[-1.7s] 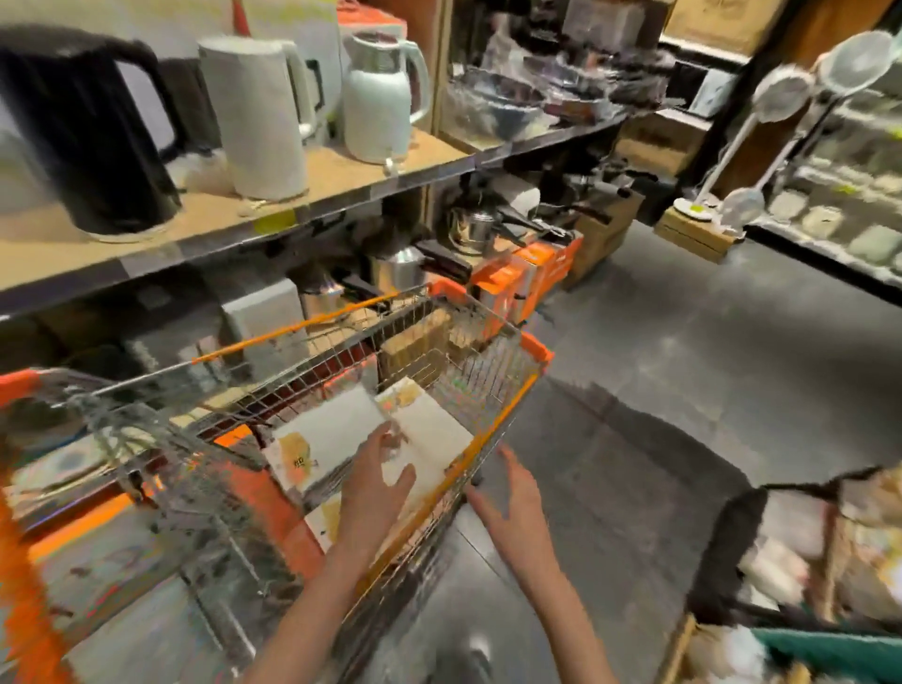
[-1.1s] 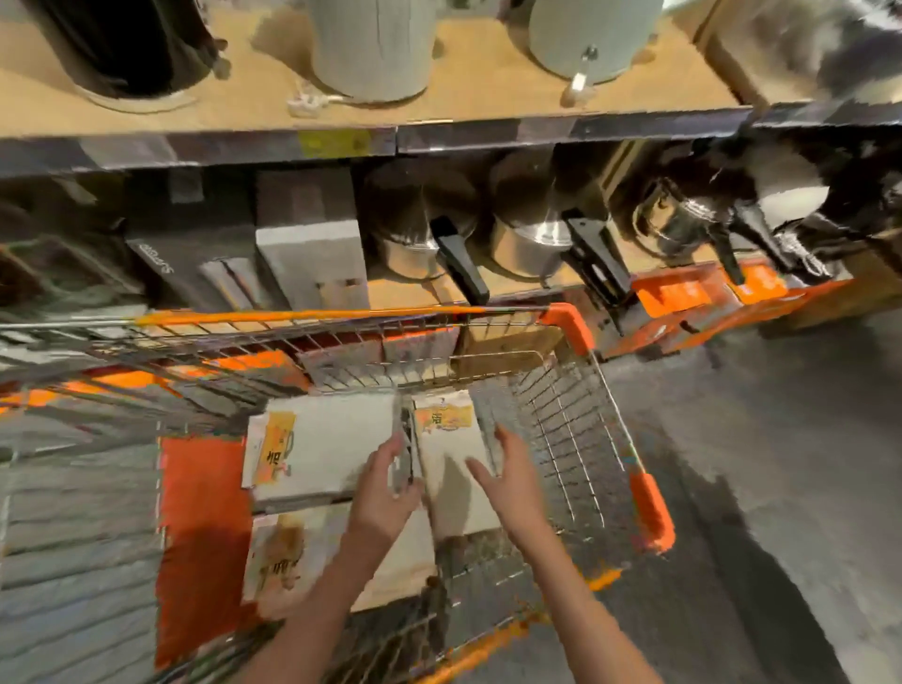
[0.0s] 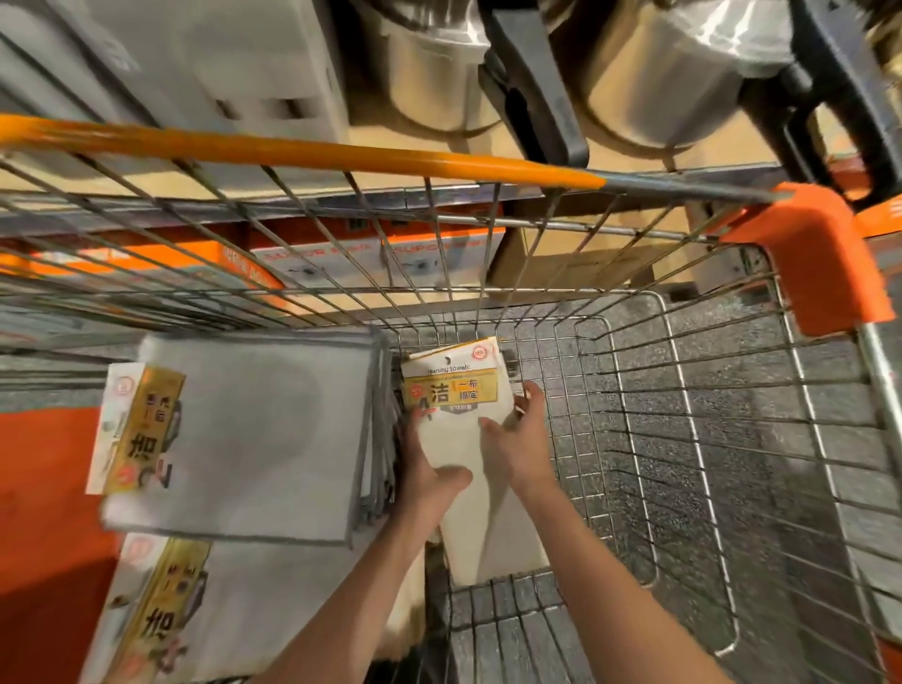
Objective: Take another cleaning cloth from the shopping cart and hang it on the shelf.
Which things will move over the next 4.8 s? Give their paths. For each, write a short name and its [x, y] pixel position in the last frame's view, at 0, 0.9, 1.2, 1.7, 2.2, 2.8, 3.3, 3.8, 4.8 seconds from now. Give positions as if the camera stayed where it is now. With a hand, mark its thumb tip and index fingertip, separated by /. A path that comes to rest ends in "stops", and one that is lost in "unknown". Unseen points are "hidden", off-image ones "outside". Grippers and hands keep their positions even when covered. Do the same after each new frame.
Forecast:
white cleaning cloth pack with yellow label: [474, 463] [471, 561] [344, 636] [287, 624] [284, 643] [298, 660] [286, 682] outside hidden
left hand: [463, 475]/[432, 404] [352, 530]/[248, 405] [204, 589]/[84, 477] [142, 633]/[80, 554] [162, 622]/[112, 549] [183, 657]/[121, 554] [176, 671]/[110, 558] outside unknown
right hand: [485, 421]/[518, 381] [493, 497]/[491, 442] [327, 595]/[303, 521] [238, 598]/[236, 546] [223, 629]/[229, 567] [222, 661]/[227, 548] outside/[213, 600] outside/[50, 650] unknown

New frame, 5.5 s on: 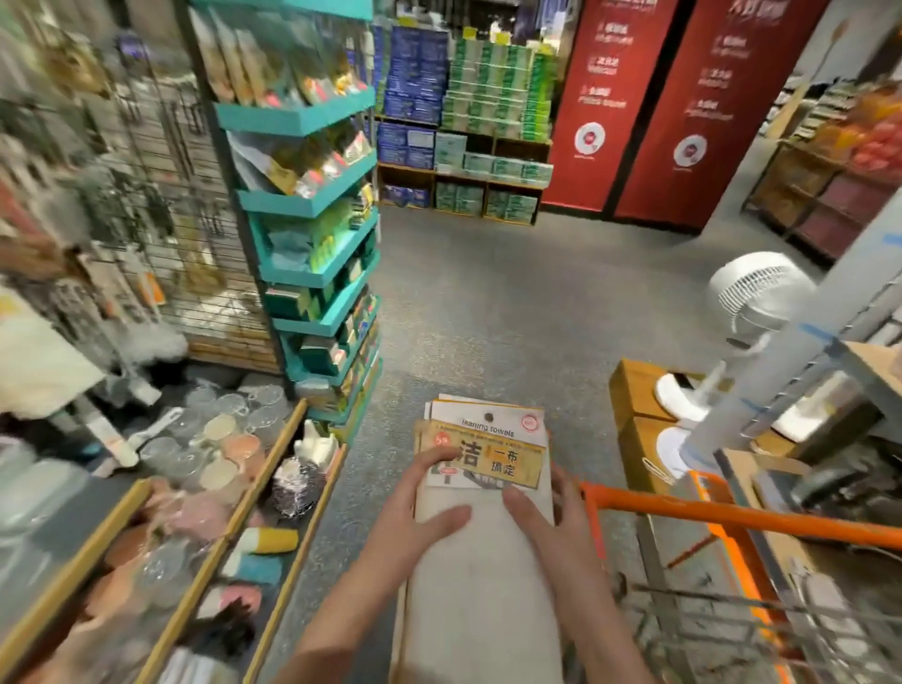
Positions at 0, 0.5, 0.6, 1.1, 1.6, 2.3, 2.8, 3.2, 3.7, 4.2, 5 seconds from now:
white cleaning cloth pack with yellow label: [479, 550] [226, 367] [204, 348] [136, 234] [105, 173] [37, 164] [18, 173] [12, 206] outside outside outside
white cleaning cloth pack with yellow label: hidden hidden hidden hidden hidden hidden [32, 313] [22, 335] outside outside outside
left hand: [476, 518]/[461, 455] [256, 377]/[238, 336] [234, 364]/[210, 321] [164, 293]/[96, 272] [119, 271]/[46, 262] [66, 272]/outside outside outside outside outside outside
right hand: [503, 491]/[530, 457] [281, 350]/[299, 327] [260, 339]/[278, 315] [180, 275]/[185, 260] [123, 251]/[109, 232] [57, 258]/[53, 234] [44, 260]/[36, 243] [28, 276]/[4, 263] outside outside outside

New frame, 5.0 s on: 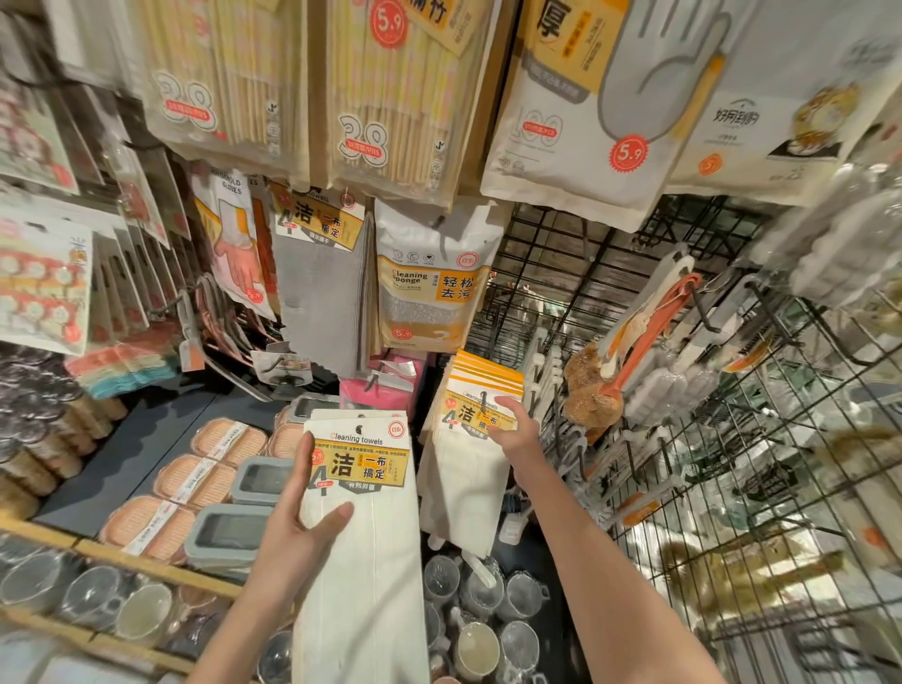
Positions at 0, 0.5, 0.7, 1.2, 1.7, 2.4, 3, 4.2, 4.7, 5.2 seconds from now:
white cleaning cloth pack with yellow label: [361, 550] [370, 557] [379, 562] [385, 576] [396, 568] [449, 516] [460, 475] [469, 430] [469, 430] hidden
white cleaning cloth pack with yellow label: hidden hidden hidden hidden [337, 502] [348, 540] [346, 539] [385, 552] [398, 554] [448, 515]
left hand: [351, 503]/[310, 429] [361, 503]/[311, 429] [370, 510]/[317, 437] [385, 518]/[330, 439] [379, 507]/[334, 440] [330, 491]/[308, 434] [315, 491]/[288, 433] [354, 505]/[337, 441] [373, 503]/[364, 444] [359, 496]/[369, 483]
right hand: [491, 432]/[492, 405] [480, 444]/[489, 412] [447, 447]/[454, 416] [407, 495]/[432, 434] [433, 491]/[458, 426] [491, 461]/[499, 426] [493, 458]/[484, 426] [404, 482]/[428, 429] [423, 485]/[430, 440] [488, 459]/[499, 419]

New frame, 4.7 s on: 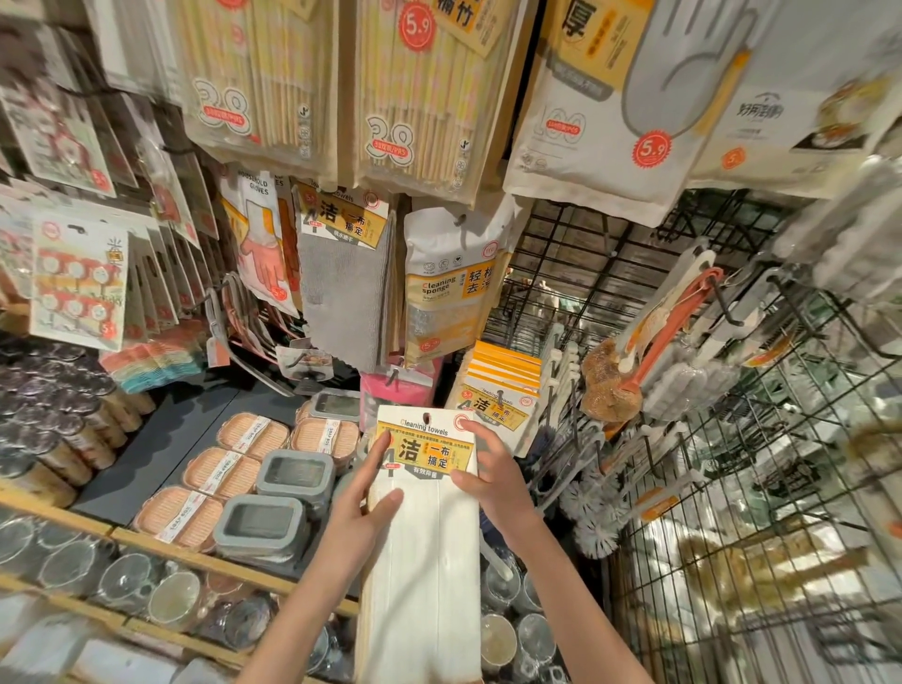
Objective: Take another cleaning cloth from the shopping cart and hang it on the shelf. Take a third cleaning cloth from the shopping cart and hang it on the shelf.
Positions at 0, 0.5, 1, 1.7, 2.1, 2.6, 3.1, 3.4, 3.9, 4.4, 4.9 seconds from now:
white cleaning cloth pack with yellow label: [421, 543] [468, 507] [483, 479] [484, 444] [495, 440] [495, 440] hidden hidden hidden hidden hidden
left hand: [399, 492]/[390, 436] [386, 486]/[395, 473] [371, 482]/[381, 470] [366, 484]/[374, 468] [343, 511]/[350, 485] outside unknown
right hand: [448, 475]/[453, 432] [509, 452]/[520, 413] [516, 447]/[510, 412] [490, 436]/[508, 403] [460, 455]/[467, 421] outside/[143, 623] outside unknown

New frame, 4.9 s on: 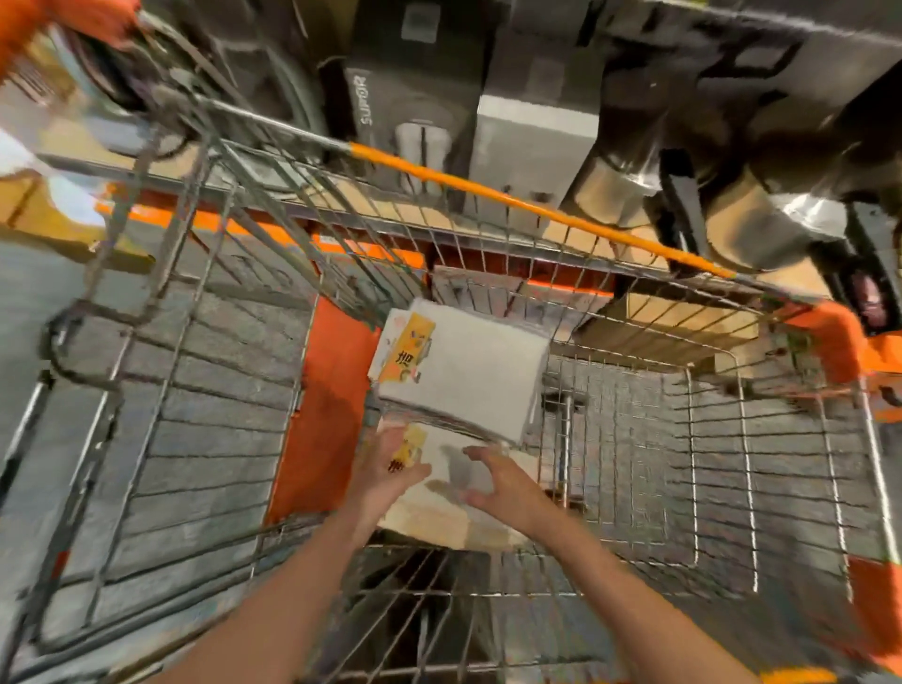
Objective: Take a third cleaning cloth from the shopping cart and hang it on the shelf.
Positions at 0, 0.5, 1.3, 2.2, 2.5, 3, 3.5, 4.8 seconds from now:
white cleaning cloth pack with yellow label: [454, 482] [451, 483] [455, 499] [455, 516] [453, 522] [456, 524] [460, 527] [543, 443]
left hand: [434, 464]/[415, 425] [424, 467]/[401, 420] [404, 482]/[377, 428] [406, 494]/[373, 437] [404, 496]/[373, 437] [415, 496]/[375, 428] [428, 473]/[389, 400] [480, 413]/[337, 250]
right hand: [457, 489]/[467, 450] [430, 467]/[440, 422] [419, 486]/[427, 442] [420, 506]/[421, 460] [418, 509]/[421, 462] [410, 508]/[420, 467] [431, 501]/[432, 460] [524, 356]/[505, 319]

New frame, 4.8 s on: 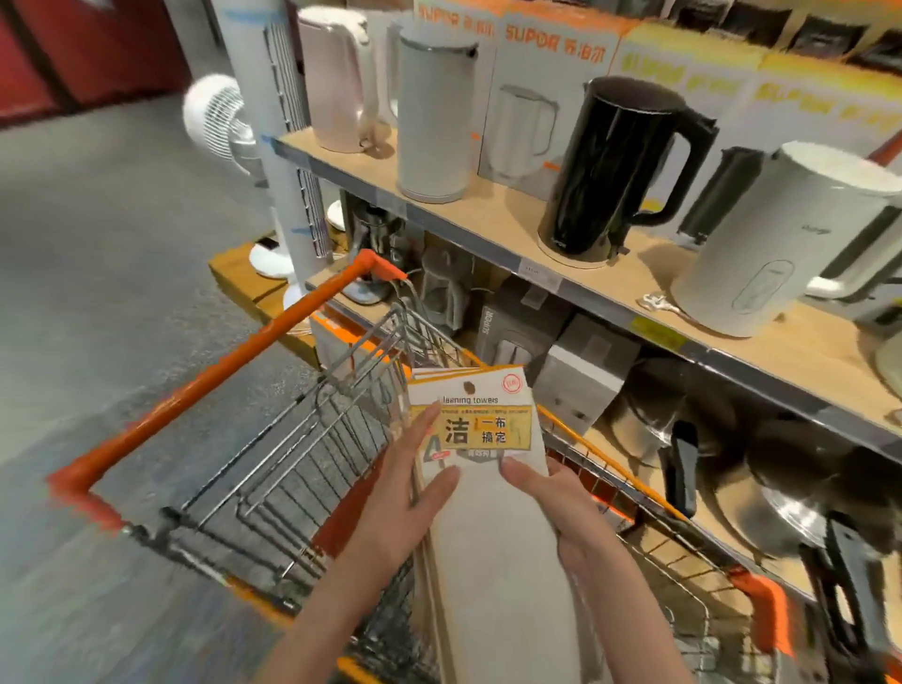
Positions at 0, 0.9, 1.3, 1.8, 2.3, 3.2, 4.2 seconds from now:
white cleaning cloth pack with yellow label: [496, 529] outside outside outside outside hidden hidden
left hand: [466, 468]/[445, 402] outside outside unknown
right hand: [495, 468]/[495, 453] outside outside outside unknown

